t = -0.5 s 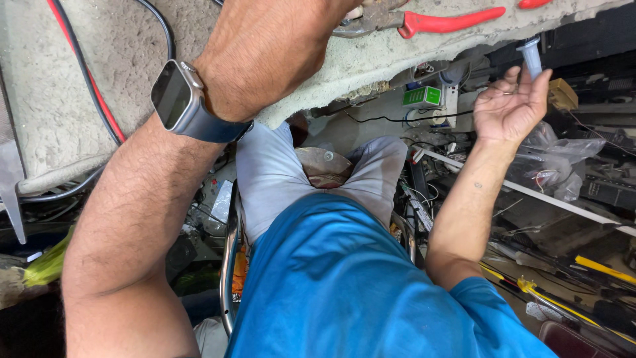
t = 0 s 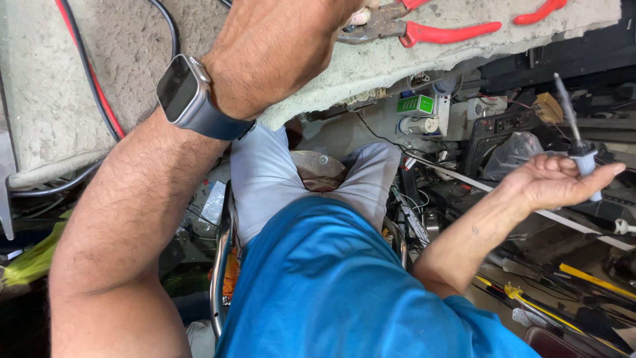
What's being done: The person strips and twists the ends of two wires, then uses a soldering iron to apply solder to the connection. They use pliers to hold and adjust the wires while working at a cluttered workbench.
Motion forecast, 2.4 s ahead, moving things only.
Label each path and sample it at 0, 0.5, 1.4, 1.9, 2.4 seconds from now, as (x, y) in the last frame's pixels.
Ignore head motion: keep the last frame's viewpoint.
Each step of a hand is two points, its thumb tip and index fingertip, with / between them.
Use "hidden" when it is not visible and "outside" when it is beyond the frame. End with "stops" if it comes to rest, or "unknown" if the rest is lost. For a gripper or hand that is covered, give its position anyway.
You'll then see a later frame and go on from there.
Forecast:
soldering iron with gray-blue handle: (579, 145) (538, 114) (523, 83) (471, 57) (469, 57)
left hand: (322, 17)/(353, 1) (322, 22)/(348, 9) (315, 20)/(340, 11) (315, 22)/(342, 10) (332, 24)/(355, 6)
right hand: (621, 175)/(577, 178) (586, 147)/(572, 134) (582, 96)/(549, 105) (524, 63)/(498, 76) (518, 63)/(497, 75)

